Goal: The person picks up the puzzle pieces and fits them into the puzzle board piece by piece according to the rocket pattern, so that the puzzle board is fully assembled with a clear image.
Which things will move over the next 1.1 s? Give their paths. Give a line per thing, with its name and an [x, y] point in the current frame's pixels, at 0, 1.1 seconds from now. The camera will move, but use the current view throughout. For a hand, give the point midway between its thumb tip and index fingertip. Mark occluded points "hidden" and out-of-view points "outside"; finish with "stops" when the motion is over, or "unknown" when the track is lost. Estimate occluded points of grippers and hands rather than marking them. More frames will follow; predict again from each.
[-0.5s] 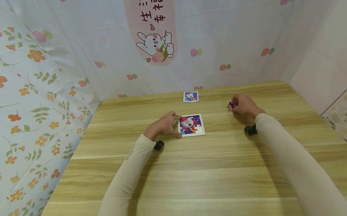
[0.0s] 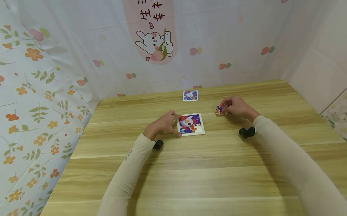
purple and orange puzzle piece: [220, 111] [199, 127]
right hand: [224, 110] [203, 123]

